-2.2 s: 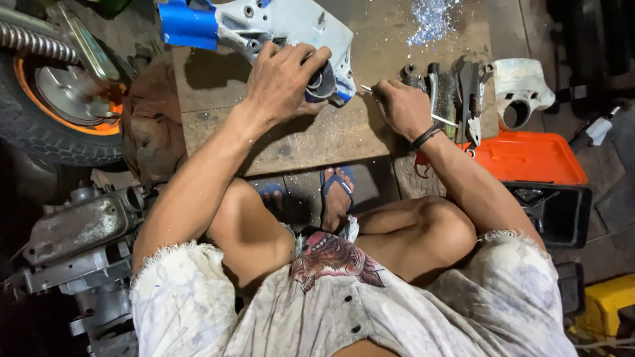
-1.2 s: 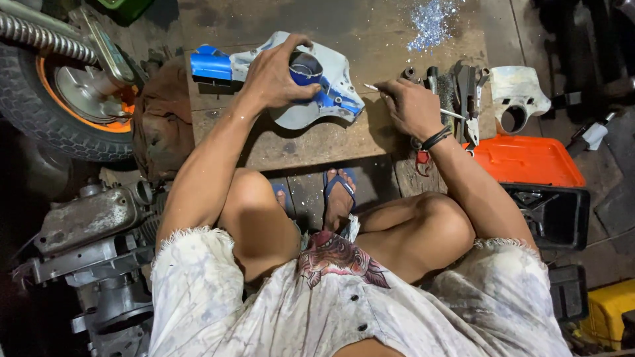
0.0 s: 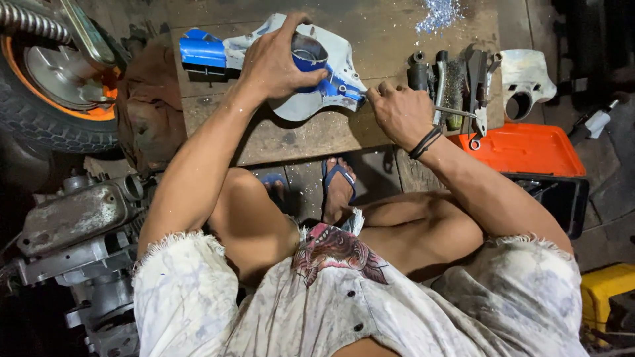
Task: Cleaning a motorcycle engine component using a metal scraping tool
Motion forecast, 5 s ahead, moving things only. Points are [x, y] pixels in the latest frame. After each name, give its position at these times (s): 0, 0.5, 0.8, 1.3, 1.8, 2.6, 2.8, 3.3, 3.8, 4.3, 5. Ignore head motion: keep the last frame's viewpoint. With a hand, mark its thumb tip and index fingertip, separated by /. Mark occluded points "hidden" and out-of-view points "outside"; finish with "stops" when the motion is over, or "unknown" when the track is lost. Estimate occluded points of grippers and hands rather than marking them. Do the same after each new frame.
long thin metal scraping rod: [418, 104] [417, 103] [419, 104] [413, 116] [412, 118] [415, 113] [410, 117] [415, 114] stops

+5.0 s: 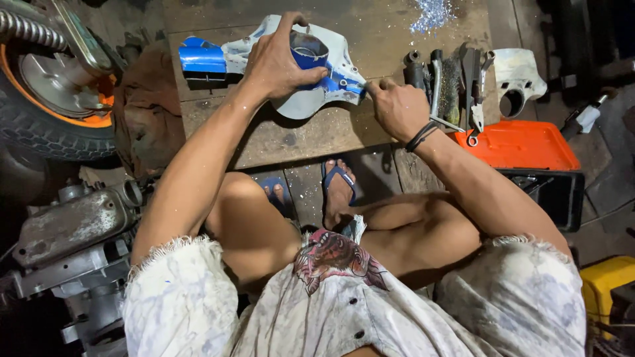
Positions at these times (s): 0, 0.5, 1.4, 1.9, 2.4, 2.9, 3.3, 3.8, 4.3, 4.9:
long thin metal scraping rod: [413, 108] [413, 107] [412, 106] [408, 102] [405, 100] [409, 95] [388, 95] stops
left hand: [325, 72]/[304, 24] [325, 73]/[304, 25] [324, 73]/[305, 27] [324, 72]/[304, 27] [322, 71]/[304, 29] [324, 71]/[303, 20] [327, 72]/[295, 17] [325, 74]/[298, 26] [325, 75]/[297, 26] [318, 104]/[303, 51]
right hand: [383, 96]/[371, 86] [377, 91]/[366, 84] [380, 92]/[368, 84] [375, 90]/[367, 85] [376, 87]/[362, 78] [404, 82]/[393, 58] [395, 80]/[384, 53] [432, 74]/[433, 76] [439, 87]/[438, 98] [430, 64]/[437, 64]

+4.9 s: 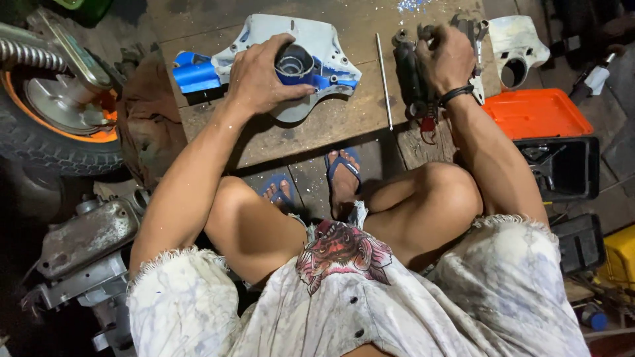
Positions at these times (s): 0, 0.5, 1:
left hand: [312, 92]/[291, 40] [303, 125]/[295, 69] [304, 125]/[295, 69]
right hand: [423, 39]/[430, 38] [347, 75]/[351, 68] [333, 83]/[342, 76]

